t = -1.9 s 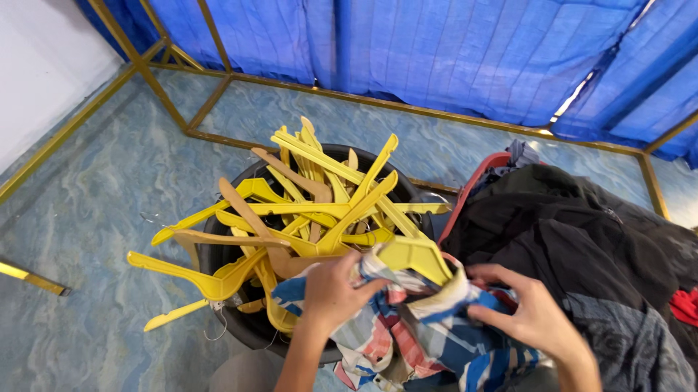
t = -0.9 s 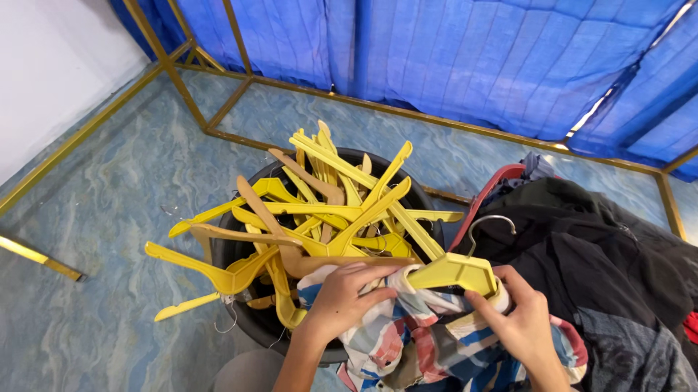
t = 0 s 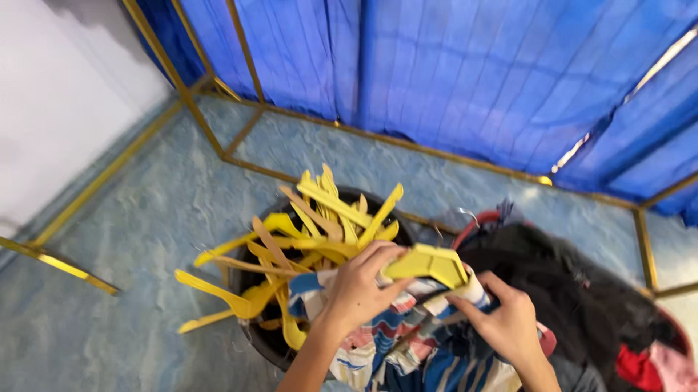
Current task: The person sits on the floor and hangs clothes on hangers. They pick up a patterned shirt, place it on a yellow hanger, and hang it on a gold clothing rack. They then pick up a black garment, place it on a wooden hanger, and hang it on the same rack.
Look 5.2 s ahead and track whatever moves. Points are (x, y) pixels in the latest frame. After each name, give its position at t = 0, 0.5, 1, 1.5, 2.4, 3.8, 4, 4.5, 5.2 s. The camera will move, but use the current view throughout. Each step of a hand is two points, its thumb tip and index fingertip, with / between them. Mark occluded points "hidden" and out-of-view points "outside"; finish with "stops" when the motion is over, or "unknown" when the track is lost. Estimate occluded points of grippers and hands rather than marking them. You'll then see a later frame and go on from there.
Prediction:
blue, white and pink patterned shirt: (420, 343) (511, 361) (627, 340) hidden (629, 64) hidden hidden (199, 128) outside
yellow plastic hanger: (430, 265) (540, 234) (636, 38) hidden outside hidden hidden outside outside
left hand: (413, 278)/(405, 245) (491, 286)/(455, 218) unknown
right hand: (453, 299)/(469, 287) (597, 323)/(603, 277) outside unknown

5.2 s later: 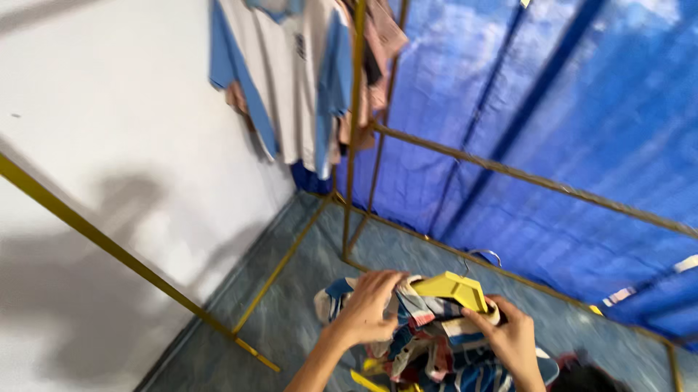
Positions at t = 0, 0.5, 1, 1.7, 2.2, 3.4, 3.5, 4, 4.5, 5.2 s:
blue, white and pink patterned shirt: (431, 340) (362, 270) (306, 190) (262, 49) (263, 13) stops
yellow plastic hanger: (454, 289) (375, 217) (310, 140) (271, 7) outside outside outside outside outside hidden
left hand: (398, 304)/(404, 269) (355, 231)/(348, 218) (294, 158)/(289, 147) (260, 28)/(258, 22) outside outside outside outside (276, 5)/outside (318, 181)/(323, 172)
right hand: (467, 309)/(480, 298) (394, 242)/(406, 234) (345, 173)/(352, 162) (301, 47)/(312, 37) outside outside outside outside (309, 17)/outside (329, 189)/(339, 169)

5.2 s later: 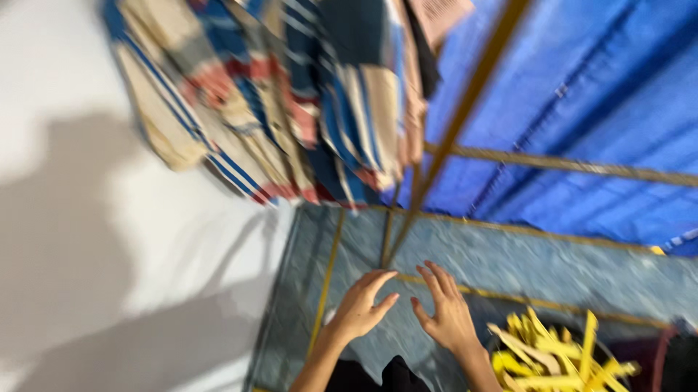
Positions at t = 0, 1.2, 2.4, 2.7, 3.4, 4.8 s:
left hand: (397, 295)/(394, 272) outside outside outside outside outside
right hand: (414, 302)/(420, 267) outside outside outside outside outside

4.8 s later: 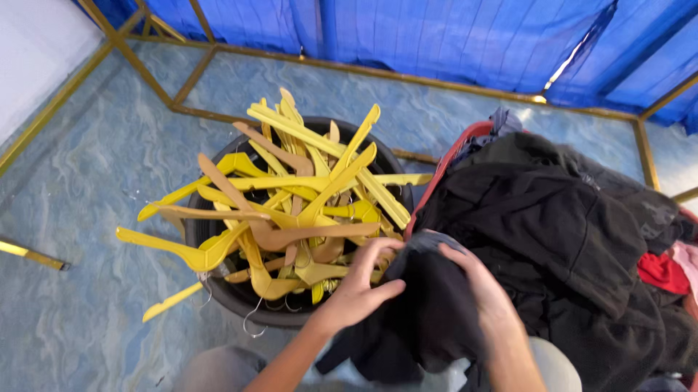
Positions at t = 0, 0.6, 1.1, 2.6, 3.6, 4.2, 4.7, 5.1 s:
black and gray garment: (420, 310) (370, 272) (395, 293) (392, 295) (393, 299) (395, 301) (394, 301) (398, 291)
wooden hanger: (268, 235) (268, 235) (268, 235) (268, 235) (280, 217) (291, 215) (292, 207) (331, 197)
left hand: (396, 298)/(395, 256) (335, 235)/(340, 226) (386, 262)/(369, 237) (347, 287)/(336, 273) (342, 316)/(335, 298) (341, 316)/(332, 301) (341, 314)/(334, 298) (357, 307)/(361, 295)
right hand: (445, 253)/(428, 244) (401, 283)/(396, 269) (402, 328)/(422, 312) (367, 239)/(357, 223) (350, 222)/(347, 209) (363, 216)/(358, 201) (367, 215)/(367, 200) (439, 242)/(436, 238)

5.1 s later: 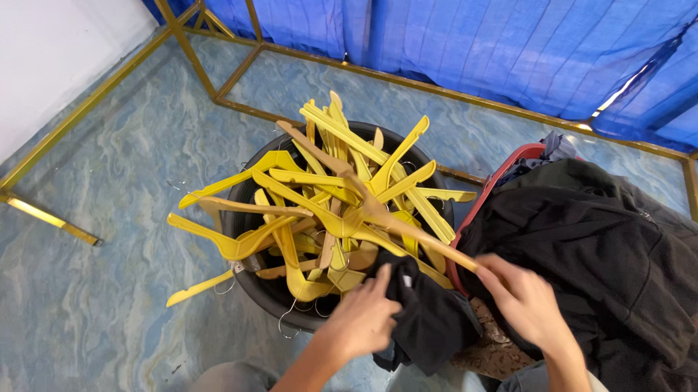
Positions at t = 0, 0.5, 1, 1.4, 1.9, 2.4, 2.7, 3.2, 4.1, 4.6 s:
black and gray garment: (423, 316) (432, 310) (421, 314) (419, 308) (413, 298) (407, 296) (406, 295) (428, 327) (425, 329) (418, 329)
wooden hanger: (374, 213) (516, 154) (508, 200) (423, 197) (496, 172) (548, 188) (537, 191) (435, 221) (432, 257) (415, 238)
left hand: (389, 326)/(393, 315) (431, 329)/(427, 315) (428, 297)/(419, 285) (396, 251)/(378, 241) (461, 320)/(452, 301) (463, 341)/(459, 294) (452, 343)/(445, 317) (424, 265)/(413, 258) (427, 282)/(434, 244) (424, 264)/(437, 252)
right hand: (481, 272)/(476, 266) (479, 282)/(498, 240) (447, 288)/(460, 255) (443, 294)/(444, 268) (458, 269)/(484, 235) (478, 258)/(477, 249) (482, 251)/(471, 248) (440, 267)/(424, 270) (434, 299)/(422, 275) (424, 280)/(421, 259)

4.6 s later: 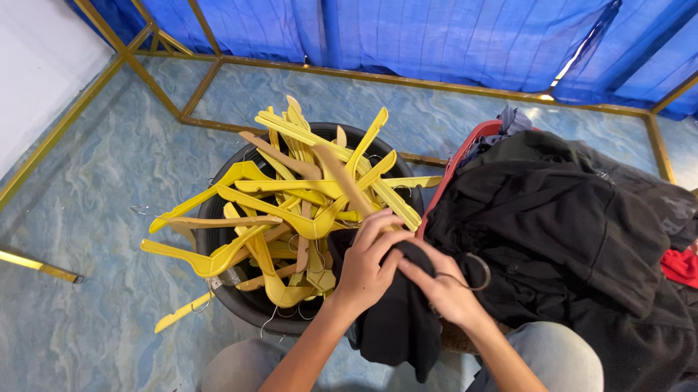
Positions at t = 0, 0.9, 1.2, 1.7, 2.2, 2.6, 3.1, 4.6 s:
black and gray garment: (398, 316) (411, 318) (415, 319) (410, 316) (416, 300) (434, 302) (427, 309) (413, 296)
wooden hanger: (382, 225) (409, 244) (408, 250) (402, 246) (437, 238) (448, 253) (462, 272) (457, 263)
left hand: (397, 250)/(407, 236) (440, 301)/(432, 285) (439, 302)/(431, 282) (422, 272)/(412, 261) (403, 256)/(380, 232) (425, 304)/(437, 285) (379, 249)/(370, 236) (328, 219)/(328, 190)
right hand: (401, 266)/(397, 244) (431, 244)/(417, 250) (430, 247)/(418, 258) (426, 254)/(409, 248) (438, 263)/(436, 231) (479, 276)/(457, 242) (468, 275)/(454, 257) (474, 274)/(463, 254)

